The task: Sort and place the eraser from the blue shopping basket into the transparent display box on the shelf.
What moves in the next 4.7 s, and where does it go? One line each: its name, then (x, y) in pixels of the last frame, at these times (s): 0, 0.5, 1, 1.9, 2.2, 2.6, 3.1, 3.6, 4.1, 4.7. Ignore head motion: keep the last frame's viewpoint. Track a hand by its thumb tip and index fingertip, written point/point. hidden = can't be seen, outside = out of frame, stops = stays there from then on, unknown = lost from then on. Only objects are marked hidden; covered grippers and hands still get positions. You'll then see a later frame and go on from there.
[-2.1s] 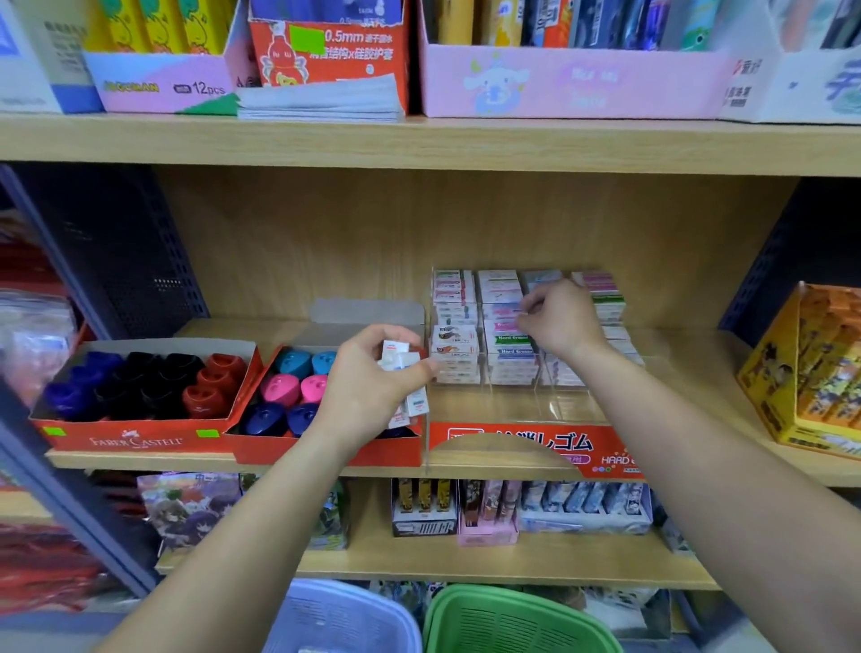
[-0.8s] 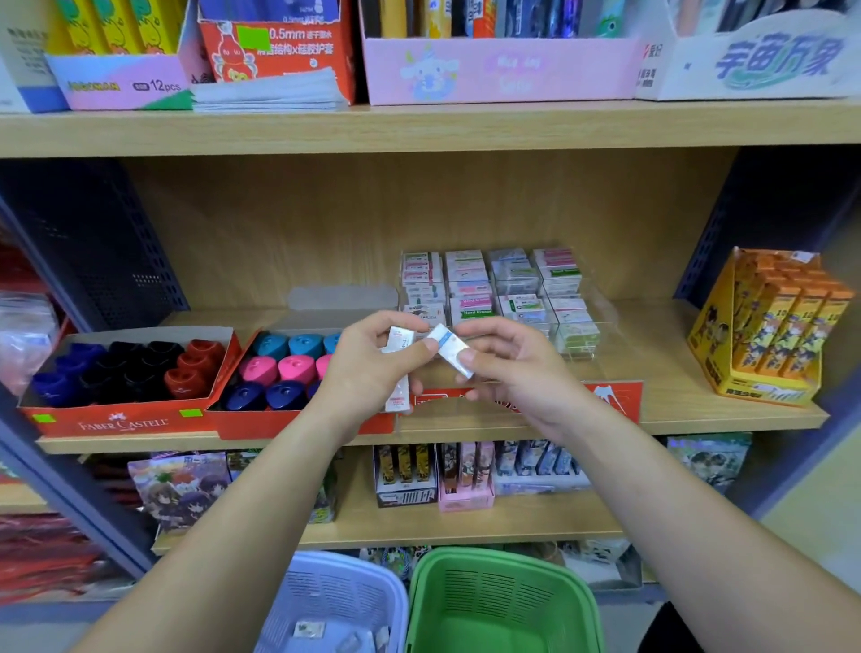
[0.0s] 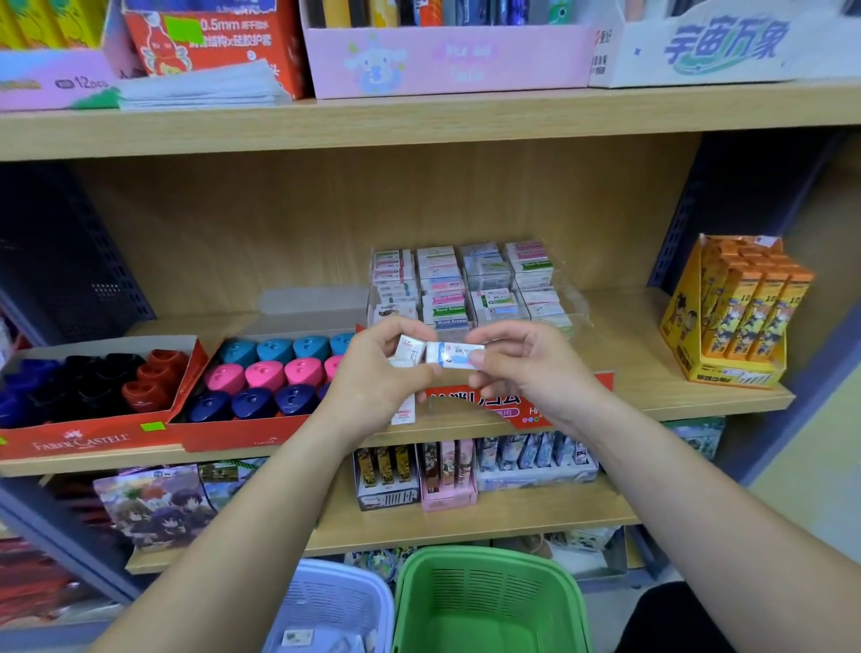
white eraser with blue band: (455, 355) (505, 273) (493, 283) hidden hidden hidden hidden hidden hidden hidden
white eraser with pink band: hidden hidden hidden (433, 351) (435, 346) (433, 366) (523, 303) (518, 309) (512, 363) (532, 365)
white eraser with printed sleeve: (408, 353) (402, 331) (393, 319) (375, 344) (385, 351) (384, 369) (383, 344) (419, 333) (417, 351) (430, 358)
left hand: (438, 369)/(435, 343) (429, 333)/(423, 323) (418, 316)/(412, 308) (413, 327)/(404, 333) (422, 354)/(408, 336) (417, 375)/(403, 358) (402, 351)/(402, 332) (439, 333)/(430, 319) (440, 328)/(422, 324) (444, 333)/(426, 333)
right hand: (471, 364)/(466, 341) (519, 277)/(523, 270) (502, 276)/(500, 275) (443, 354)/(435, 336) (446, 358)/(444, 324) (452, 374)/(445, 352) (544, 306)/(543, 289) (537, 310)/(534, 299) (529, 351)/(518, 352) (521, 339)/(507, 343)

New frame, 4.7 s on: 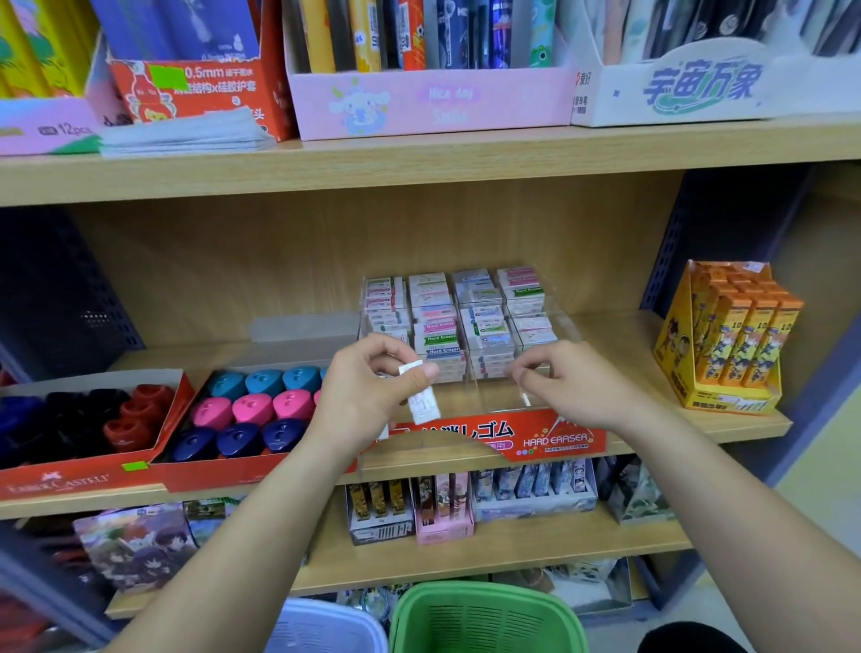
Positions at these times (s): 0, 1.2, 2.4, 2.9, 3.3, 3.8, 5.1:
white eraser with printed sleeve: (420, 392) (519, 379) (382, 327) hidden hidden hidden hidden
white eraser with green band: hidden hidden (313, 381) (363, 387) (411, 403) (507, 374) hidden
left hand: (434, 366)/(416, 367) (416, 386)/(415, 377) (306, 385)/(304, 353) (354, 397)/(339, 385) (417, 414)/(401, 364) (421, 391)/(427, 373) outside
right hand: (513, 369)/(499, 373) (510, 381)/(514, 365) (394, 319)/(400, 325) (379, 391)/(374, 371) (424, 398)/(417, 378) (522, 359)/(514, 357) outside

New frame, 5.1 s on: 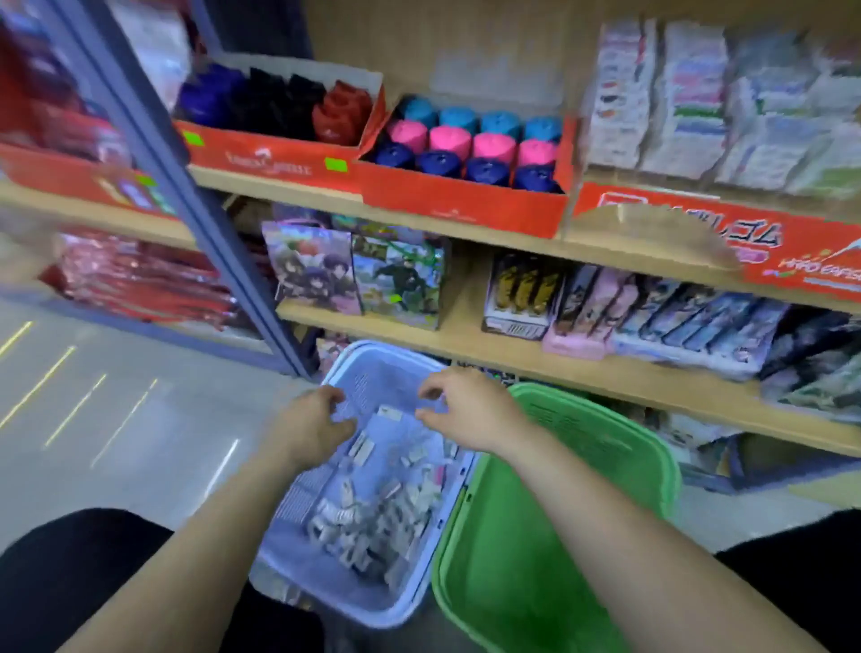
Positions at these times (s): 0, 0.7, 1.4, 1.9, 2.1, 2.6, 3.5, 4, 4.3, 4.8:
bunch of small wrapped erasers: hidden hidden hidden (358, 486) (363, 480) (367, 471) (359, 466) (362, 463) (356, 474) (350, 476)
left hand: (352, 427)/(339, 402) (389, 485)/(378, 474) (373, 477)/(375, 475) (357, 479)/(353, 483) (365, 474)/(363, 474) (374, 468)/(361, 460) (373, 455)/(368, 459) (369, 446)/(368, 455) (374, 468)/(366, 471) (372, 472)/(366, 471)
right hand: (417, 413)/(419, 399) (413, 462)/(407, 426) (399, 469)/(408, 451) (382, 462)/(379, 441) (397, 463)/(395, 446) (383, 461)/(386, 449) (379, 468)/(364, 449) (375, 458)/(369, 448) (384, 442)/(374, 436) (370, 460)/(365, 444)

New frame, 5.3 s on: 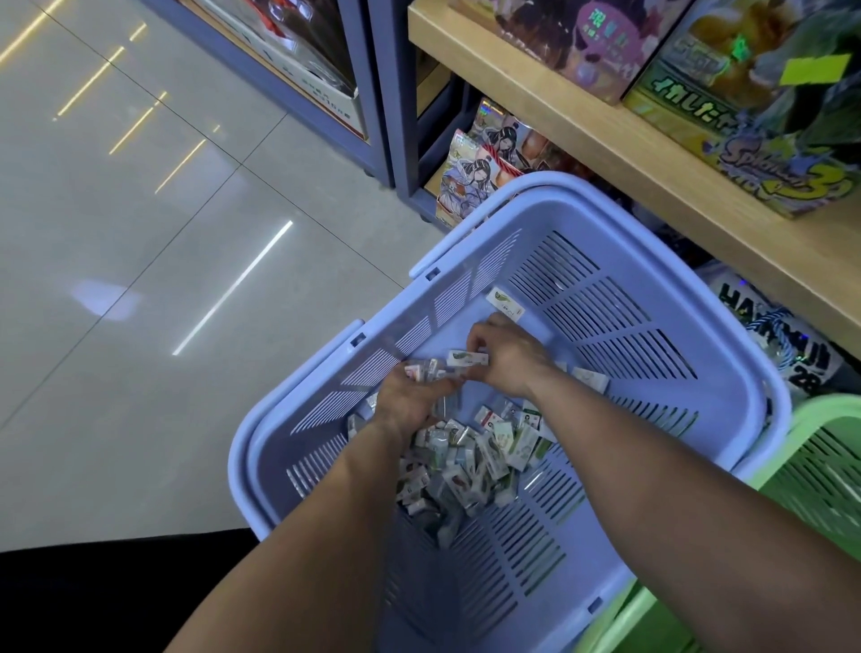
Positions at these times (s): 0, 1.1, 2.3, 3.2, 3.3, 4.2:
white eraser with green picture: (467, 358) (851, 405) hidden hidden hidden hidden
bunch of small wrapped erasers: (428, 373) (611, 356) outside hidden hidden hidden
left hand: (460, 384)/(449, 378) (706, 412)/(629, 343) unknown
right hand: (461, 371)/(471, 352) (740, 389)/(703, 392) outside unknown

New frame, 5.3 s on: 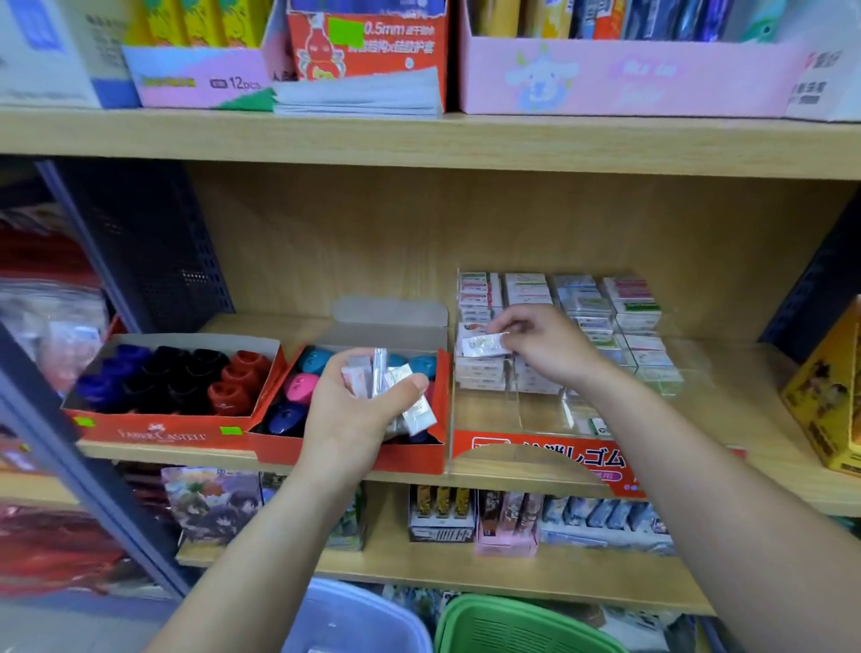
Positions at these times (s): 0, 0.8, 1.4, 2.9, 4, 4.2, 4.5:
white wrapped eraser: (410, 400) (454, 399) (490, 400) (654, 354) hidden hidden hidden
translucent pastel eraser: hidden hidden hidden hidden (634, 389) (632, 385) (603, 395)
bunch of small wrapped erasers: (370, 377) (416, 389) (421, 403) (531, 368) (487, 391) stops
left hand: (421, 379)/(388, 355) (465, 383)/(445, 374) (476, 405)/(436, 380) (587, 374)/(543, 342) (530, 411)/(506, 378) (530, 405)/(502, 370) (532, 404)/(506, 370)
right hand: (503, 337)/(485, 331) (469, 409)/(463, 385) (494, 410)/(480, 380) (678, 355)/(669, 344) (646, 389)/(644, 375) (655, 377)/(650, 368) (610, 394)/(617, 384)

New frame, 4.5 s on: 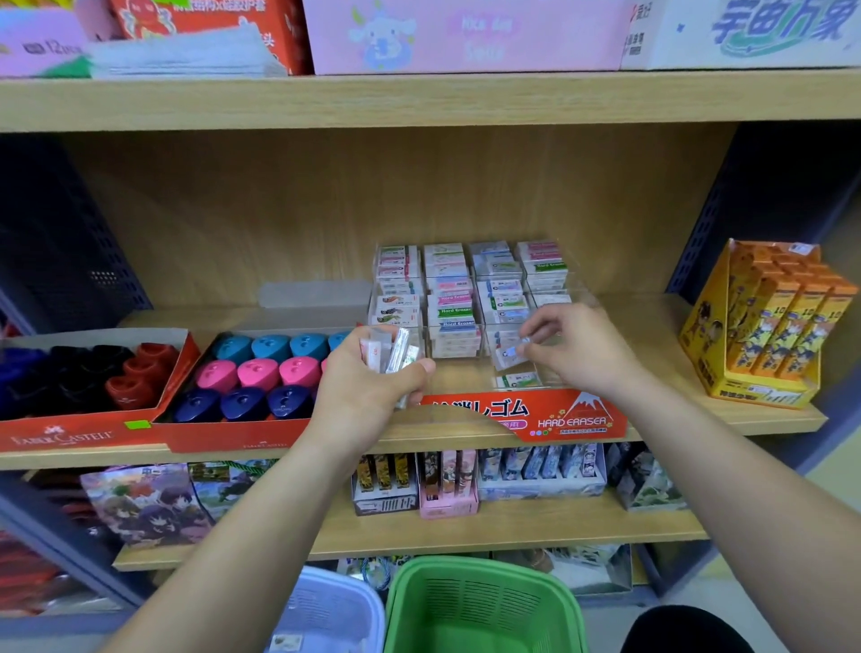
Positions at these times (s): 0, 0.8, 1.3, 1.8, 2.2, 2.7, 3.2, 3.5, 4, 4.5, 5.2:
white eraser with green band: hidden (442, 374) (482, 364) (496, 366) (481, 364) (507, 366) (524, 377) hidden hidden hidden hidden
translucent pastel eraser: hidden hidden (432, 343) (442, 353) (429, 358) (422, 368) (430, 358) (455, 361) (473, 378) (532, 348) hidden
bunch of small wrapped erasers: (391, 351) (412, 344) (403, 352) (408, 356) (393, 360) (391, 368) (393, 353) (413, 354) (415, 365) stops
left hand: (431, 364)/(408, 335) (464, 350)/(450, 330) (461, 349)/(451, 335) (466, 363)/(453, 345) (455, 364)/(437, 344) (444, 379)/(429, 359) (444, 369)/(423, 341) (469, 377)/(441, 354) (471, 388)/(448, 358) (440, 388)/(435, 365) (449, 385)/(432, 352)
right hand: (517, 350)/(521, 339) (483, 344)/(471, 322) (488, 355)/(481, 344) (495, 362)/(503, 351) (497, 373)/(496, 353) (524, 360)/(522, 342) (527, 360)/(520, 367) (506, 342)/(488, 333) (492, 366)/(479, 353) (544, 337)/(550, 333) (514, 334)/(502, 337)

